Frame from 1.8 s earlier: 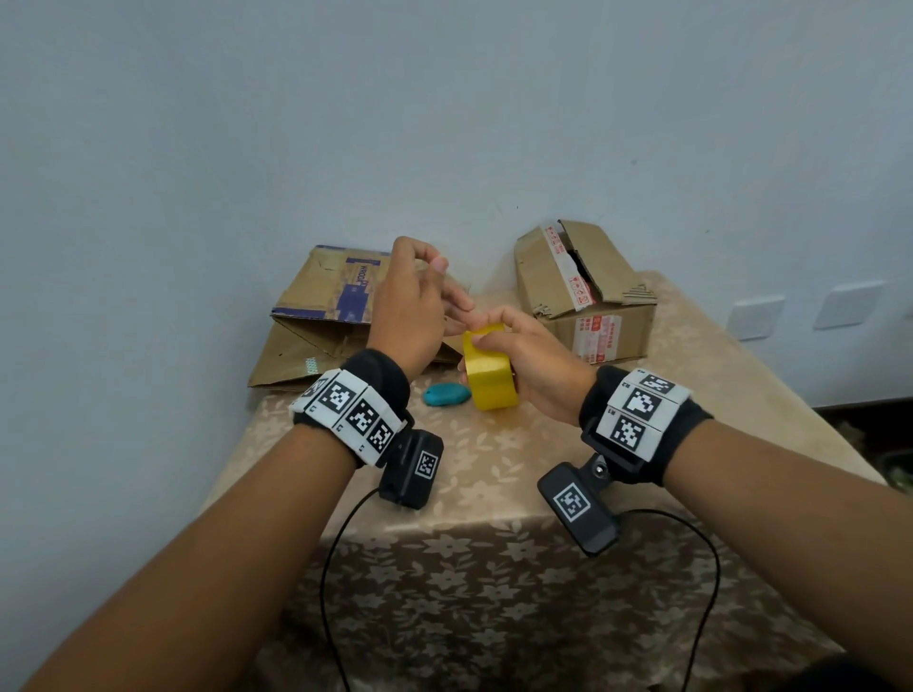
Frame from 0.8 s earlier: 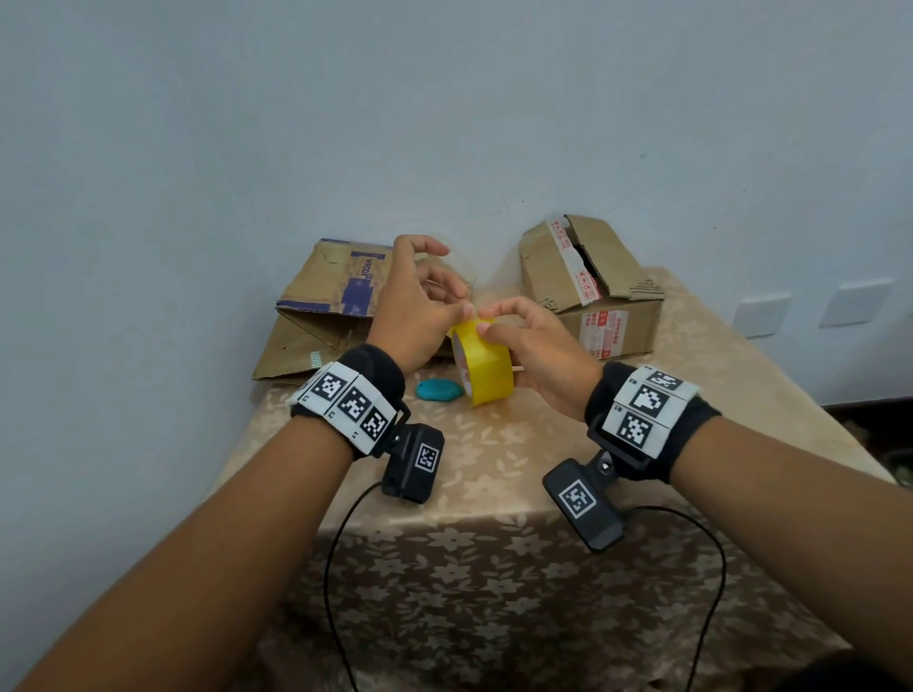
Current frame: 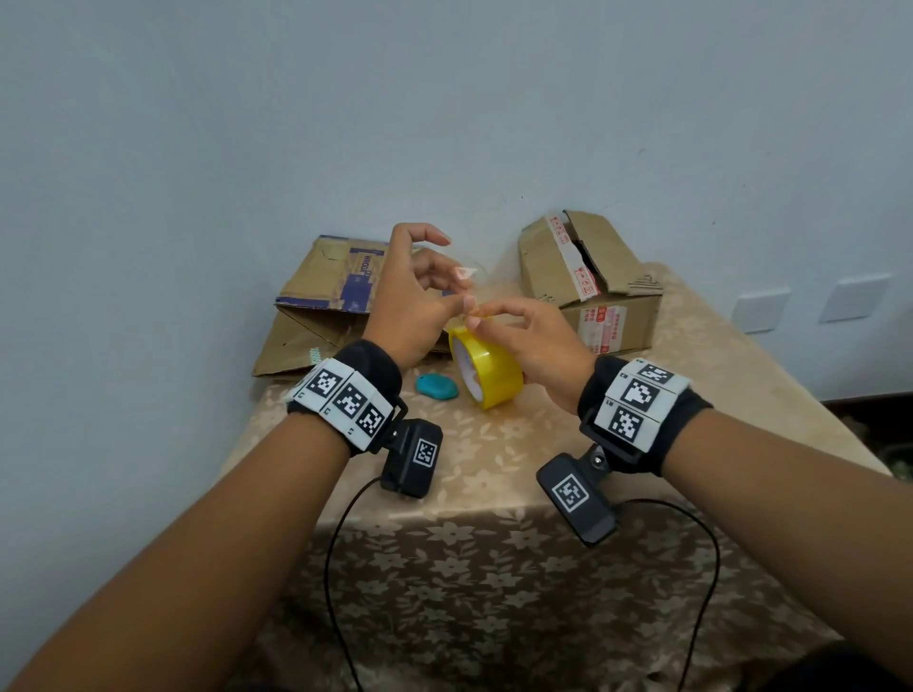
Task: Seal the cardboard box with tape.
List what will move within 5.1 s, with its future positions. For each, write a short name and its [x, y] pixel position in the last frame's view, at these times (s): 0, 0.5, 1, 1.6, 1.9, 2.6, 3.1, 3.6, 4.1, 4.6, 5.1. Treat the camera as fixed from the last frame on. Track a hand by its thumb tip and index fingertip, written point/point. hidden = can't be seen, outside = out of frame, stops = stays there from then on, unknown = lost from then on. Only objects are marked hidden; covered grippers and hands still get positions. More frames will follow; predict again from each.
yellow tape roll: [486, 367] [487, 368] [484, 370] [482, 367] [486, 368] [493, 337] [494, 344] [489, 350] [486, 356] [480, 358] [479, 364]
strip of clear tape: [466, 274] [463, 276] [466, 280] [460, 281] [404, 234] [467, 257] [466, 266] [462, 267] [456, 262] [475, 275] [477, 277]
left hand: [469, 305]/[444, 246] [449, 262]/[442, 240] [449, 258]/[444, 237] [440, 259]/[430, 238] [394, 237]/[380, 216] [476, 306]/[451, 224] [471, 313]/[459, 236] [464, 305]/[452, 239] [436, 249]/[425, 225] [460, 284]/[458, 254] [457, 274]/[464, 249]
right hand: [467, 317]/[465, 316] [462, 325]/[467, 325] [463, 325]/[468, 324] [460, 330]/[461, 323] [466, 330]/[469, 328] [476, 325]/[493, 276] [474, 337]/[484, 280] [477, 351]/[476, 293] [465, 363]/[461, 305] [459, 311]/[449, 317] [469, 310]/[450, 334]

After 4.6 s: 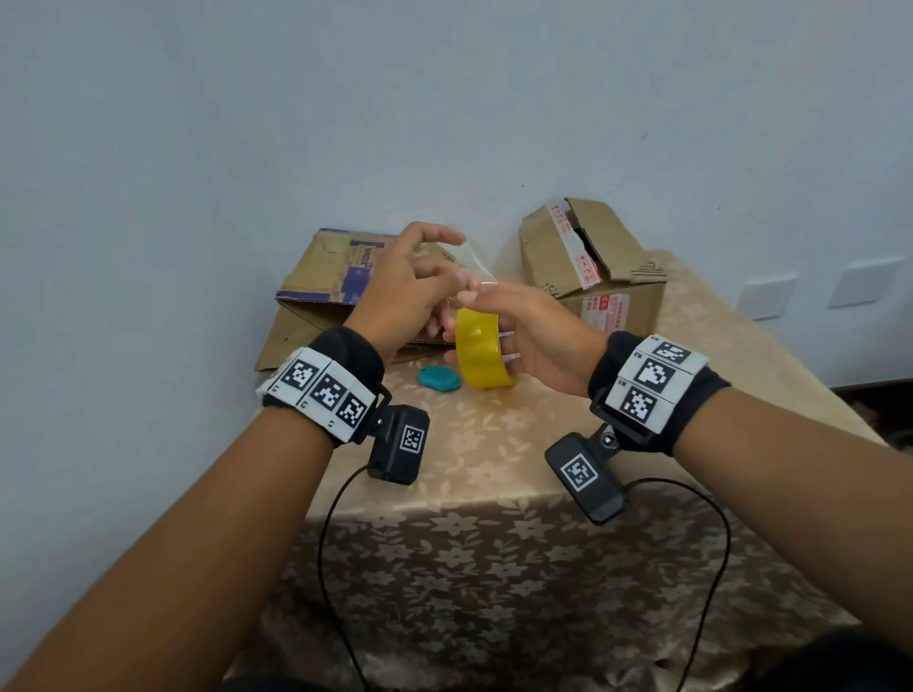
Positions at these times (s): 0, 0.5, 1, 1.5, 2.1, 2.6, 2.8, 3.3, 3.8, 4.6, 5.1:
yellow tape roll: [482, 348] [480, 354] [484, 347] [486, 345] [487, 344] [487, 344] [483, 331] [489, 318] [485, 322] [490, 326] [496, 330]
strip of clear tape: [475, 264] [477, 266] [482, 287] [490, 281] [496, 280] [492, 280] [493, 270] [497, 262] [495, 265] [497, 271] [499, 276]
left hand: [460, 273]/[458, 243] [457, 264]/[464, 238] [449, 295]/[464, 290] [475, 312]/[475, 308] [469, 319]/[473, 306] [468, 321]/[465, 314] [470, 293]/[465, 291] [470, 297]/[478, 318] [474, 298]/[479, 312] [463, 319]/[482, 320] [476, 329]/[481, 336]
right hand: [459, 300]/[450, 307] [470, 300]/[451, 324] [486, 285]/[454, 295] [486, 327]/[475, 262] [492, 345]/[483, 265] [484, 344]/[481, 265] [482, 341]/[485, 255] [485, 340]/[502, 243] [488, 349]/[496, 258] [486, 357]/[494, 260] [487, 359]/[494, 264]

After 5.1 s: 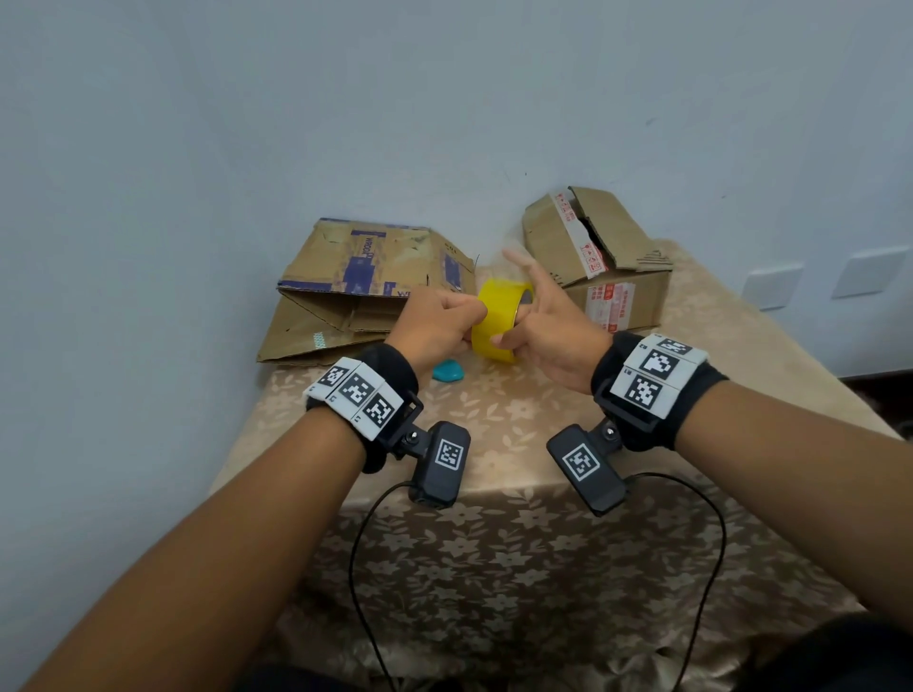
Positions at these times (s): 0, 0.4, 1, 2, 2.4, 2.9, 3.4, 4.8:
strip of clear tape: [502, 265] [497, 267] [502, 266] [512, 258] [511, 261] [526, 260] stops
left hand: [479, 319]/[485, 326] [466, 322]/[488, 316] [475, 321]/[480, 341] [480, 311]/[484, 292] [476, 306]/[473, 305] [482, 305]/[481, 304] [488, 311]/[488, 300] [475, 301]/[483, 266]
right hand: [490, 350]/[497, 253] [484, 353]/[492, 255] [492, 351]/[498, 258] [488, 340]/[506, 250] [488, 336]/[504, 252] [510, 299]/[521, 262] [510, 297]/[522, 259] [516, 292]/[521, 269]

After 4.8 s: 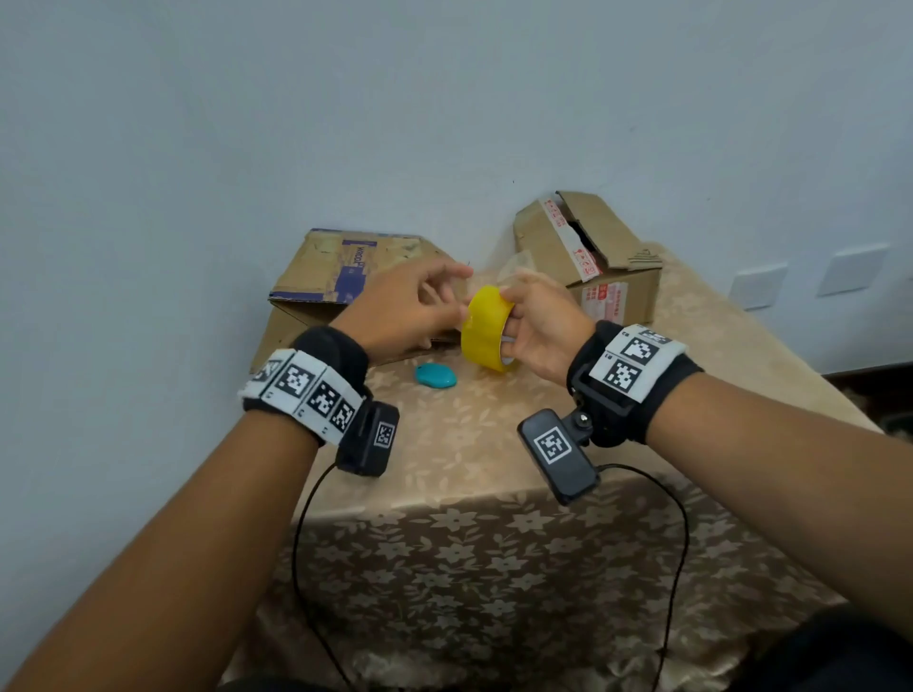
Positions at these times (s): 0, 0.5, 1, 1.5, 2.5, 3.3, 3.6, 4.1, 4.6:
yellow tape roll: [488, 328] [489, 329] [489, 335] [490, 338] [473, 312] [463, 351] [463, 357] [466, 354] [473, 330]
strip of clear tape: [508, 270] [509, 269] [503, 274] [501, 277] [510, 258] [464, 284] [463, 288] [460, 291] [456, 267]
left hand: [465, 308]/[472, 273] [477, 316]/[471, 314] [478, 319]/[472, 324] [476, 324]/[469, 330] [447, 328]/[441, 308] [457, 280]/[459, 274] [458, 280]/[459, 279] [452, 284]/[457, 276] [441, 248]/[444, 243]
right hand: [505, 298]/[510, 275] [494, 297]/[504, 277] [490, 302]/[501, 282] [498, 302]/[488, 296] [486, 281]/[499, 264] [445, 308]/[436, 292] [446, 320]/[432, 294] [449, 322]/[446, 302] [459, 302]/[469, 266]

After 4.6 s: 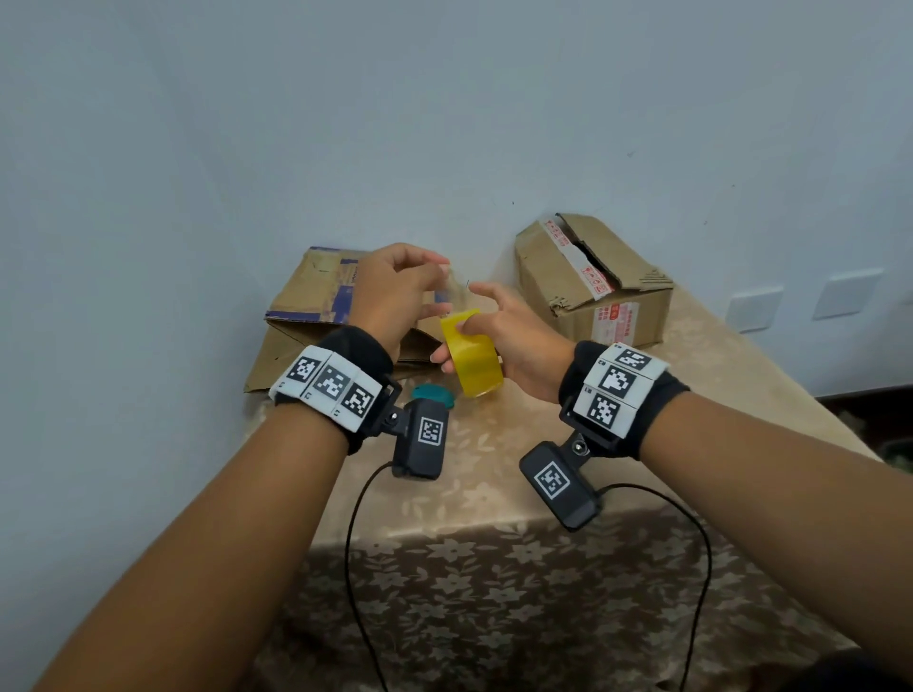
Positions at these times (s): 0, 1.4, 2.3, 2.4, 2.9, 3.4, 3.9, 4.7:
strip of clear tape: [456, 290] [473, 273] [485, 271] [484, 273] [491, 276] [492, 276] [493, 264] [483, 281]
left hand: [441, 271]/[445, 267] [452, 254]/[454, 247] [457, 286]/[485, 247] [446, 282]/[488, 251] [469, 282]/[482, 281] [460, 263]/[484, 286] [475, 283]/[480, 283] [452, 288]/[444, 286]
right hand: [459, 325]/[469, 289] [473, 305]/[481, 245] [505, 282]/[492, 236] [506, 282]/[491, 236] [510, 272]/[499, 232] [514, 274]/[500, 235] [516, 272]/[506, 232] [516, 279]/[508, 234]

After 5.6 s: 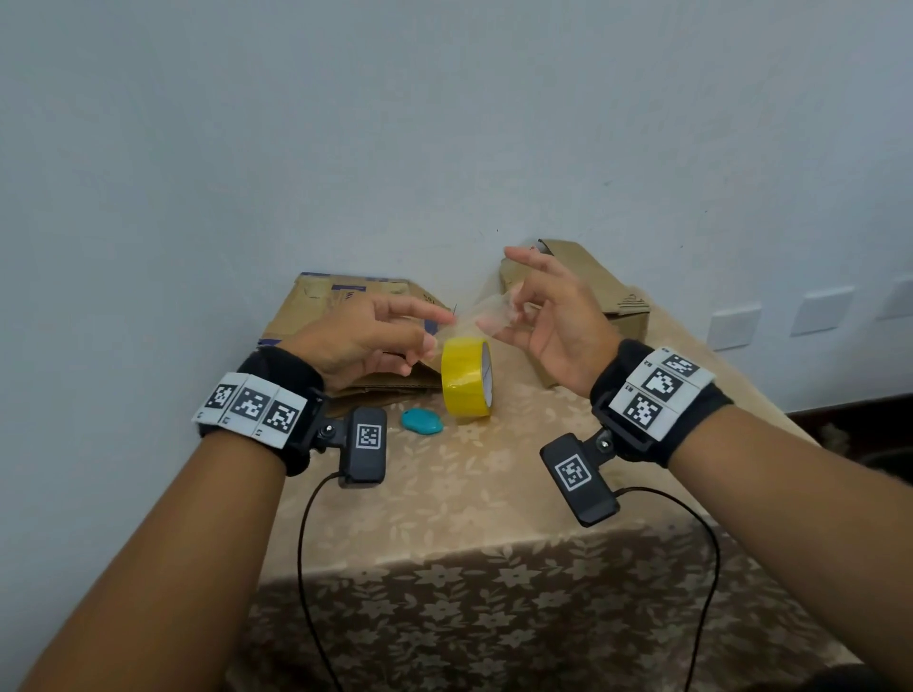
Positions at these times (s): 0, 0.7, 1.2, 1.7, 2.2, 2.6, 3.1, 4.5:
strip of clear tape: [472, 318] [482, 313] [476, 289] [517, 251] [568, 291] [570, 316] stops
left hand: [434, 349]/[453, 326] [430, 341]/[471, 302] [458, 264]/[467, 262] [512, 247]/[508, 228] [557, 281]/[549, 218] [560, 316]/[568, 261] [558, 323]/[577, 276] [561, 331]/[561, 273]
right hand: [510, 301]/[500, 256] [517, 305]/[494, 270] [514, 307]/[492, 296] [583, 248]/[564, 249] [632, 269]/[615, 253] [588, 275]/[575, 281] [610, 299]/[577, 275] [584, 313]/[573, 278]

